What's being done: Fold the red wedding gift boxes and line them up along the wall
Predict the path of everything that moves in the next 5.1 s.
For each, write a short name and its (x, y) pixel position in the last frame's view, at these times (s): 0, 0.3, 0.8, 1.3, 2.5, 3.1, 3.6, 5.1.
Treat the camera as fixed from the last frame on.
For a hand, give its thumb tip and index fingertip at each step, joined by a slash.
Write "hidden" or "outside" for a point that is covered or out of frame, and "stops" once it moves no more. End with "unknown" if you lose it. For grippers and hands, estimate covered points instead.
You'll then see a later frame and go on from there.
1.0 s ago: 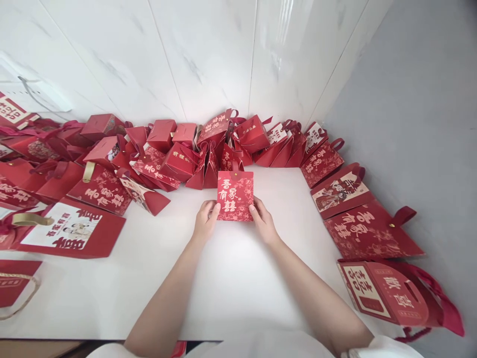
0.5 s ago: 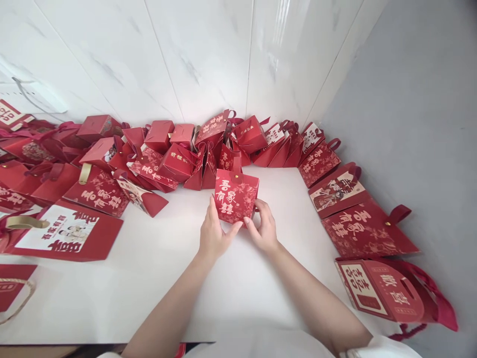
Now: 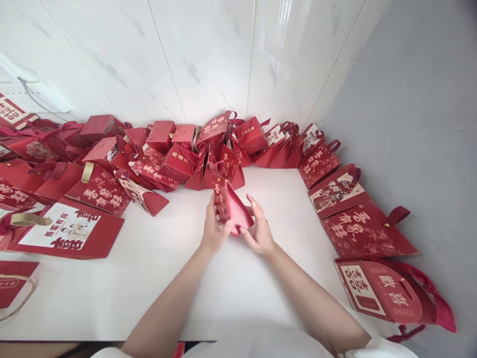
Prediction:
red floral gift box with gold characters: (233, 208) (218, 200) (222, 204) (221, 205) (227, 202) (227, 202) (219, 217) (227, 234)
left hand: (232, 218)/(216, 192) (214, 206)/(204, 190) (216, 209)/(211, 191) (208, 215)/(220, 199) (215, 202)/(220, 199) (216, 202)/(219, 200) (211, 206)/(206, 197) (227, 225)/(227, 226)
right hand: (242, 228)/(254, 202) (243, 216)/(237, 217) (243, 218)/(236, 220) (245, 212)/(238, 213) (247, 209)/(244, 209) (247, 209)/(244, 209) (241, 220)/(238, 220) (240, 230)/(231, 220)

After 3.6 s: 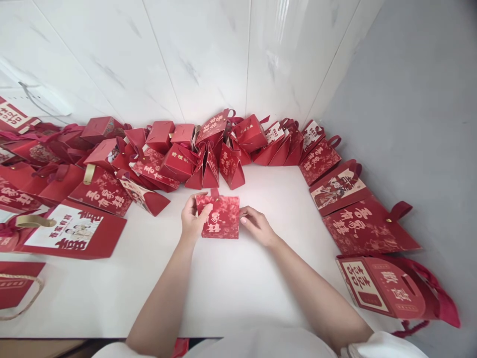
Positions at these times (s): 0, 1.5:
red floral gift box with gold characters: (219, 216) (227, 232)
left hand: (211, 204)/(207, 195) (227, 223)/(228, 224)
right hand: (241, 218)/(238, 218) (241, 228)/(231, 218)

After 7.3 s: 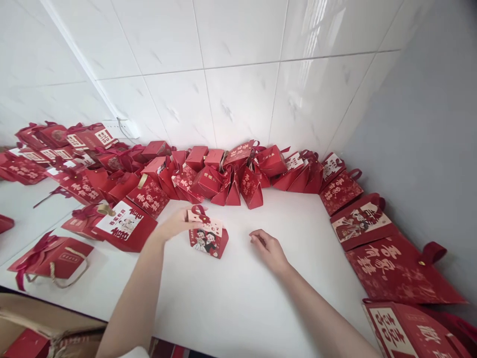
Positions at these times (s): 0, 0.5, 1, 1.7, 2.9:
red and cream gift box with cartoon bride and groom: (207, 234) (249, 225) (250, 221) (254, 212) (253, 219)
left hand: (205, 228)/(209, 216) (242, 231)/(241, 219) (240, 228)/(246, 222) (240, 211)/(247, 214) (243, 222)/(248, 219)
right hand: (254, 237)/(251, 239) (259, 231)/(260, 227) (265, 224)/(261, 221) (268, 221)/(267, 223) (271, 221)/(266, 225)

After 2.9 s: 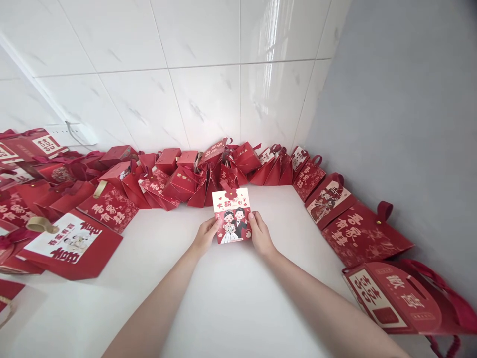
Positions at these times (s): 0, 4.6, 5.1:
red and cream gift box with cartoon bride and groom: (233, 216) (232, 231) (232, 231)

